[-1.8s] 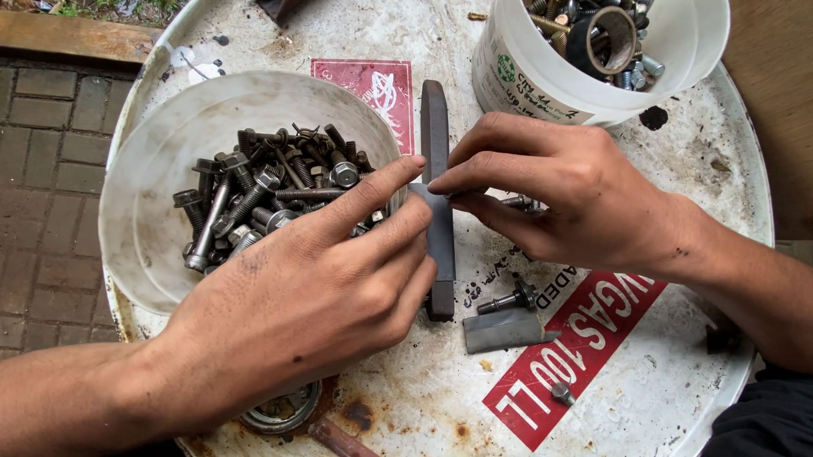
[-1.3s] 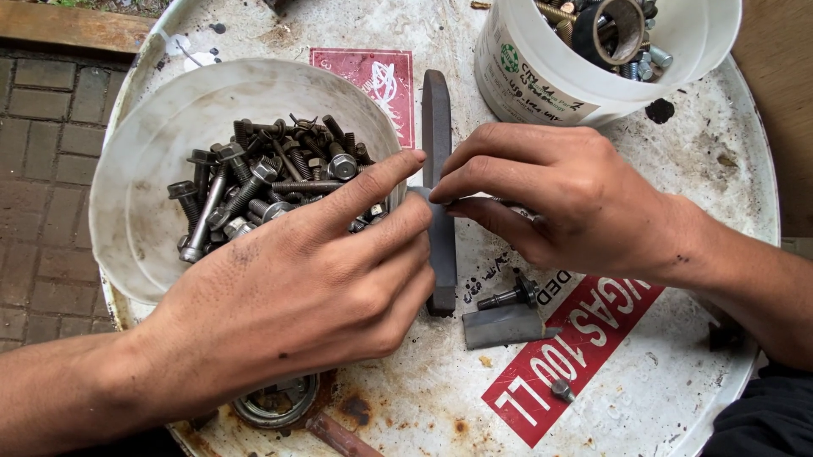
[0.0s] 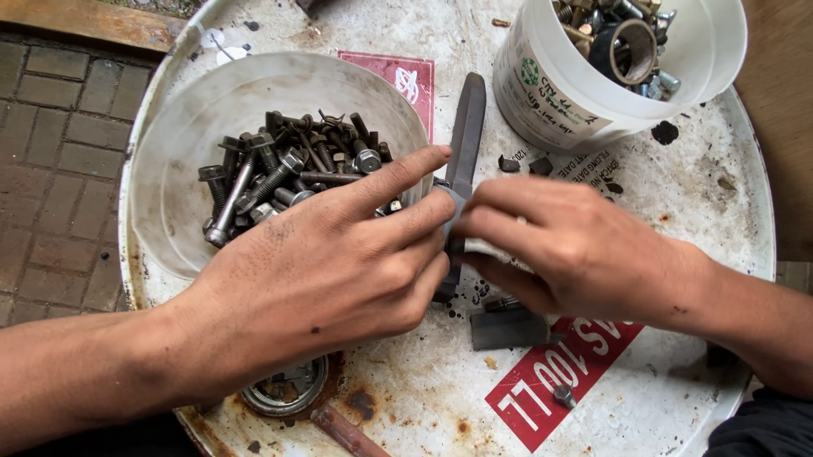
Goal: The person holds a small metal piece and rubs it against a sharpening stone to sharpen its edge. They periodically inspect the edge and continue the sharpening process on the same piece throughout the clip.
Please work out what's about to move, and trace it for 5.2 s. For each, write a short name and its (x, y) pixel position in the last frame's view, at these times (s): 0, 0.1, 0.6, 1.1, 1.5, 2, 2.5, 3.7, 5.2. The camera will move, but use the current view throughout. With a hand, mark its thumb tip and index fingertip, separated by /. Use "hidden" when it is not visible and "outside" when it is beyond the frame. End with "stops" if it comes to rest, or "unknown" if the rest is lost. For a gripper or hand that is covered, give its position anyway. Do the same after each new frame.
small metal piece: (456, 244) (455, 246) (452, 259) (455, 234) (458, 213) (461, 185) (461, 211) (456, 278) (470, 245)
long dark sharpening stone: (459, 188) (459, 189) (456, 187) (457, 184) (453, 179) (458, 191) (459, 208) (469, 208) (478, 203)
gray sandpaper piece: (451, 222) (450, 225) (449, 225) (447, 227) (445, 229) (449, 242) (448, 257) (455, 242) (461, 253)
left hand: (411, 248)/(416, 232) (407, 250)/(406, 243) (404, 250)/(400, 237) (392, 240)/(385, 246) (402, 246)/(390, 247) (401, 243)/(401, 233) (408, 251)/(388, 264) (409, 276)/(411, 255) (425, 272)/(418, 260)
right hand: (469, 249)/(458, 227) (468, 237)/(462, 216) (464, 265)/(459, 254) (468, 233)/(445, 216) (459, 243)/(449, 228) (459, 195)/(453, 178) (457, 214)/(451, 198) (470, 277)/(483, 280) (471, 262)/(473, 229)

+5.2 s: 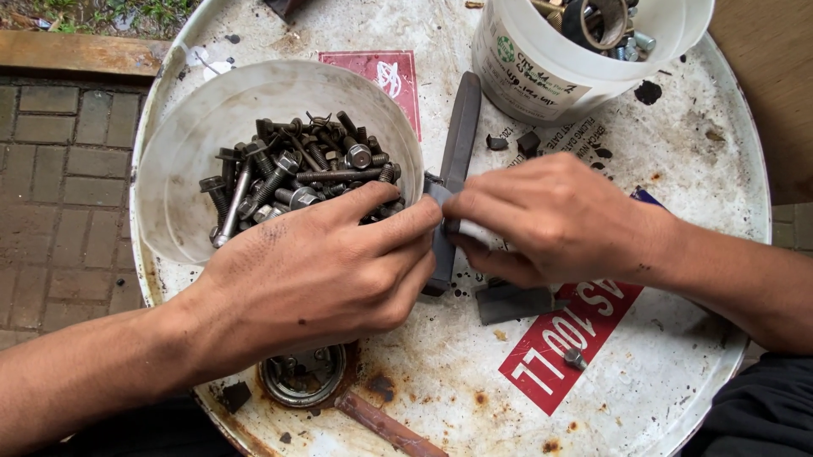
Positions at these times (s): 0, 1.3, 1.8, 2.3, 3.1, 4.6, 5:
small metal piece: (452, 226) (451, 231) (456, 212) (450, 191) (454, 207) (449, 257) (454, 205)
long dark sharpening stone: (452, 183) (453, 179) (450, 175) (447, 167) (450, 157) stops
gray sandpaper piece: (442, 234) (442, 227) (440, 218) (441, 216) (444, 211) (439, 200) (440, 209)
left hand: (409, 256)/(402, 246) (394, 258)/(419, 219) (402, 254)/(426, 223) (403, 262)/(412, 234) (410, 253)/(410, 231) (401, 245)/(402, 230) (400, 251)/(396, 239)
right hand: (455, 242)/(453, 210) (458, 237)/(439, 218) (459, 222)/(446, 201) (450, 207)/(445, 177) (461, 212)/(445, 200) (452, 274)/(451, 251) (455, 210)/(458, 197)

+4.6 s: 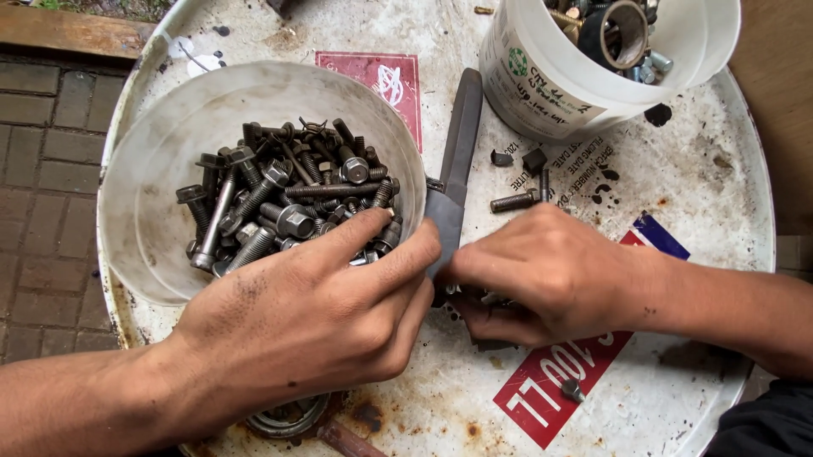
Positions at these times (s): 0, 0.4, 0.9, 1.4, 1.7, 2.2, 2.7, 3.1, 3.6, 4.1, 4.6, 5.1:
small metal piece: (451, 288) (458, 232) (467, 239) (451, 265) (455, 259) (456, 259) (457, 251) (458, 285) (460, 260) (455, 230) (461, 164) (454, 253)
left hand: (403, 280)/(403, 259) (401, 285)/(395, 268) (400, 276)/(407, 250) (402, 271)/(388, 274) (410, 280)/(397, 266) (413, 295)/(409, 255) (413, 293)/(397, 269) (407, 282)/(403, 258) (409, 294)/(408, 253) (405, 290)/(417, 237) (409, 291)/(402, 256) (406, 298)/(415, 245)
right hand: (454, 307)/(453, 282) (459, 237)/(463, 225) (471, 244)/(463, 245) (449, 273)/(459, 252) (452, 265)/(451, 248) (477, 257)/(452, 236) (464, 261)/(457, 235) (461, 296)/(464, 286) (458, 276)/(445, 243) (459, 236)/(446, 224) (463, 168)/(457, 152) (459, 258)/(454, 243)

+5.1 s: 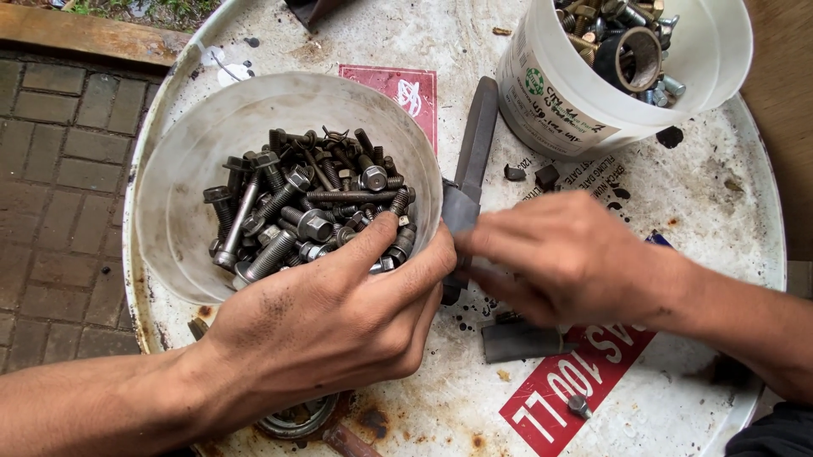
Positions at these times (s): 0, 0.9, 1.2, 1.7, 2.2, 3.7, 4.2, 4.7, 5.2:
small metal piece: (464, 260) (463, 224) (464, 231) (466, 227) (468, 254) (465, 273) (472, 243) (473, 224) (476, 200)
left hand: (416, 302)/(426, 251) (420, 290)/(426, 243) (425, 294)/(415, 264) (424, 292)/(426, 254) (423, 306)/(429, 262) (431, 309)/(424, 263) (426, 301)/(423, 248) stops
right hand: (469, 265)/(464, 251) (471, 231)/(461, 210) (465, 241)/(454, 218) (469, 236)/(458, 217) (476, 248)/(455, 245) (472, 280)/(465, 271) (483, 232)/(452, 242) (475, 222)/(450, 219) (478, 202)/(462, 199)

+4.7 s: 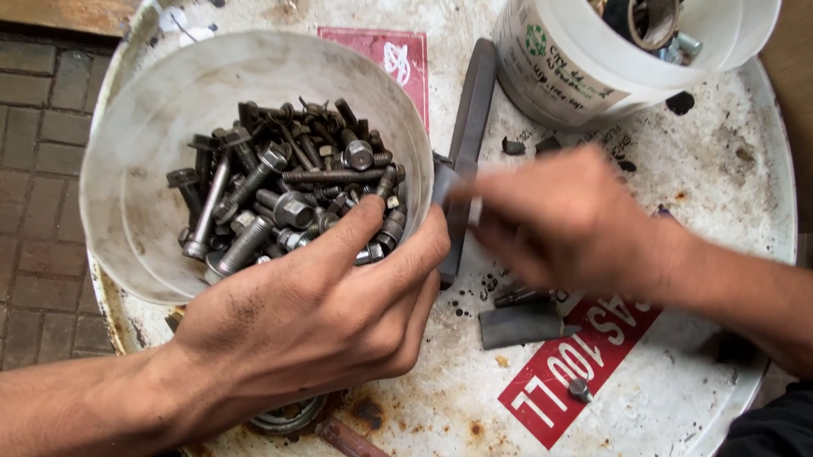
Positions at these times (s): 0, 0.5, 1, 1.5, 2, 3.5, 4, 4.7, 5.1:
small metal piece: (470, 209) (473, 183) (471, 185) (472, 200) (473, 216) (494, 204) (476, 210) (466, 203) (474, 172)
left hand: (419, 300)/(421, 231) (421, 302)/(419, 236) (421, 307)/(423, 245) (420, 297)/(409, 253) (418, 306)/(410, 248) (414, 290)/(417, 241) (422, 303)/(417, 246) (412, 299)/(415, 233) (415, 300)/(421, 232)
right hand: (472, 207)/(445, 205) (475, 186)/(458, 183) (472, 197)/(469, 176) (471, 216)/(461, 200) (480, 219)/(463, 224) (508, 218)/(500, 183) (471, 221)/(469, 197) (468, 212)/(456, 196) (471, 196)/(458, 184)

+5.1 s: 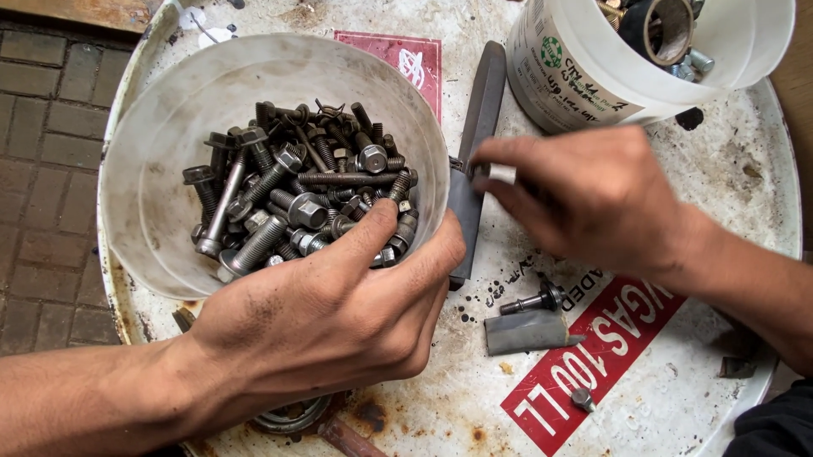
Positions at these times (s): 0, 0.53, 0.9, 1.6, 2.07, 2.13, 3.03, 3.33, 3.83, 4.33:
small metal piece: (486, 171) (478, 181) (479, 241) (483, 168) (489, 187) (480, 196) (481, 205) (477, 175) stops
left hand: (427, 294)/(434, 228) (431, 309)/(438, 238) (426, 308)/(437, 243) (428, 310)/(439, 238) (429, 295)/(427, 233) (428, 296)/(424, 237) (421, 290)/(444, 206) (423, 291)/(450, 209) (423, 289)/(438, 212) (423, 287)/(434, 214)
right hand: (483, 195)/(470, 183) (478, 191)/(474, 166) (473, 247)/(459, 232) (481, 189)/(478, 167) (495, 197)/(483, 168) (487, 206)/(473, 180) (474, 214)/(466, 189) (476, 188)/(467, 158) (482, 190)/(468, 157) (483, 188)/(468, 161)

